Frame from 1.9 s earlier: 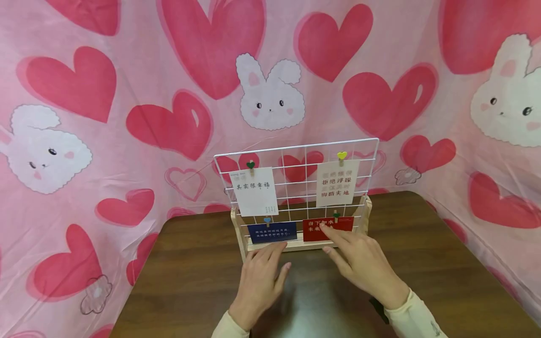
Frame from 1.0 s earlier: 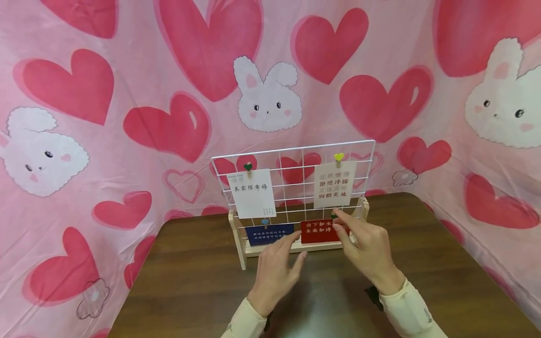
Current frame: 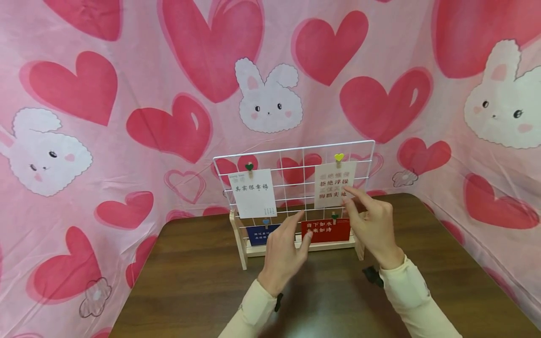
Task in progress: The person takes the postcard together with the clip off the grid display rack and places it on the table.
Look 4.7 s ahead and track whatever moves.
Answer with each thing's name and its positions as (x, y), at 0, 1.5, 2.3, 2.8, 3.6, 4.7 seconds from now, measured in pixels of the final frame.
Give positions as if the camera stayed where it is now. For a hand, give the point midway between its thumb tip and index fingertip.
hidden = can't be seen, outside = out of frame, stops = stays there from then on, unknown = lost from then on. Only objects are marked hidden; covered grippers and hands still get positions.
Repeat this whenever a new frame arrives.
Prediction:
white postcard with red text: (335, 185) (335, 185) (335, 185) (333, 187) (334, 188) (326, 207)
yellow heart clip: (339, 159) (339, 159) (338, 158) (339, 159) (345, 153) (355, 180)
left hand: (309, 223) (318, 198) (320, 194) (319, 192) (319, 191) (310, 212)
right hand: (345, 195) (343, 151) (339, 153) (341, 155) (348, 150) (358, 179)

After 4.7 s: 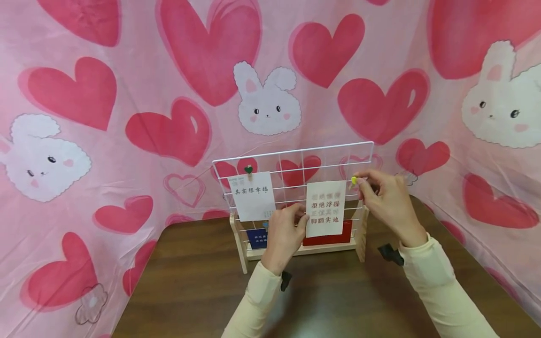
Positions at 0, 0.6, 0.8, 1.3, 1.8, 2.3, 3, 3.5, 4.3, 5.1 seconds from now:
white postcard with red text: (325, 208) (314, 223) (308, 225) (296, 234) (286, 243) (276, 255) (254, 264) (242, 273) (224, 284) (218, 288)
yellow heart clip: (354, 181) (345, 196) (344, 200) (347, 209) (342, 220) (326, 235) (293, 255) (282, 255) (267, 264) (257, 266)
left hand: (310, 214) (298, 226) (292, 229) (280, 239) (270, 250) (260, 260) (238, 274) (224, 283) (207, 294) (202, 298)
right hand: (357, 181) (348, 196) (348, 200) (350, 209) (345, 220) (328, 234) (293, 256) (283, 256) (268, 265) (258, 268)

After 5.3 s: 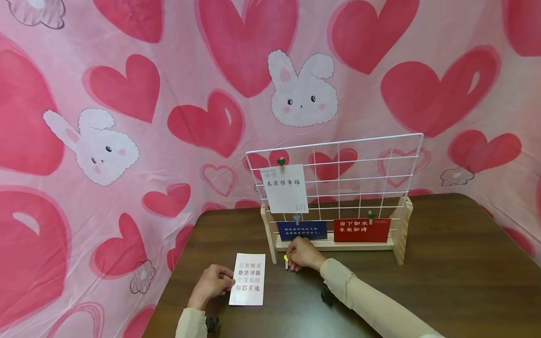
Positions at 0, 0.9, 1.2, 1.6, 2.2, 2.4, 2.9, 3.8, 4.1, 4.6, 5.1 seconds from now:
left hand: (233, 285) (229, 283) (231, 265) (241, 243) (258, 220) (261, 213) (264, 202) (267, 195) stops
right hand: (288, 262) (287, 261) (283, 262) (274, 245) (276, 217) (275, 209) (272, 191) (276, 160) stops

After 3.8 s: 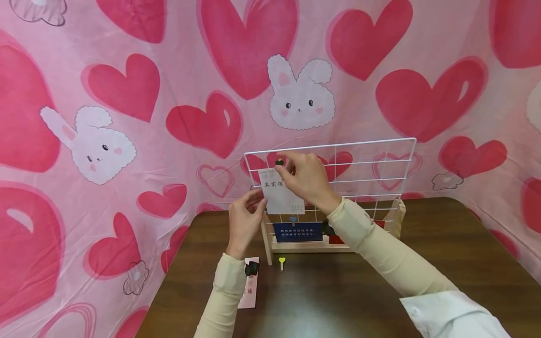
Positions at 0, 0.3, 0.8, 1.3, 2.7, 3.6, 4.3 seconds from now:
white postcard with black text: (281, 192) (282, 191) (282, 191) (281, 191) (280, 202) (287, 222) (289, 243)
green heart clip: (280, 163) (280, 162) (281, 160) (280, 160) (285, 165) (309, 187) (315, 211)
left hand: (265, 196) (266, 193) (266, 194) (264, 194) (263, 207) (269, 227) (272, 246)
right hand: (275, 161) (277, 161) (278, 160) (275, 162) (284, 162) (308, 186) (313, 210)

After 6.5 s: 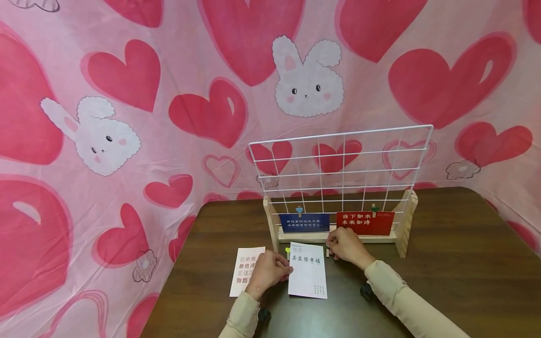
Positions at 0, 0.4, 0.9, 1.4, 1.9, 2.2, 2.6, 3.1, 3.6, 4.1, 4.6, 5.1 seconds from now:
white postcard with black text: (308, 270) (308, 272) (308, 274) (320, 278) stops
left hand: (292, 272) (293, 277) (293, 279) (291, 274) (296, 241) (308, 232) (325, 226) (334, 223) (338, 222) (339, 220) stops
right hand: (328, 248) (328, 250) (327, 250) (329, 248) (334, 235) (346, 224) (365, 212) (372, 210) stops

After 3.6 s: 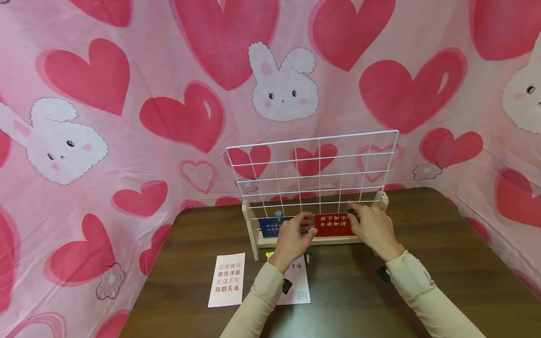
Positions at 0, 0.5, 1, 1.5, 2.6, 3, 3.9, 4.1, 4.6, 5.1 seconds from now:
red postcard: (337, 225) (337, 225) (338, 225) (339, 226) (340, 228) (341, 234) (342, 247) (343, 249) (346, 253) (346, 258)
green heart clip: hidden hidden (350, 211) (350, 211) (352, 209) (355, 210) (374, 226) (377, 229) (380, 237) (382, 249)
left hand: (316, 224) (317, 222) (319, 220) (319, 220) (319, 222) (318, 226) (318, 238) (318, 239) (320, 242) (319, 246)
right hand: (350, 210) (350, 210) (351, 210) (351, 210) (352, 207) (357, 208) (376, 223) (381, 226) (384, 235) (383, 250)

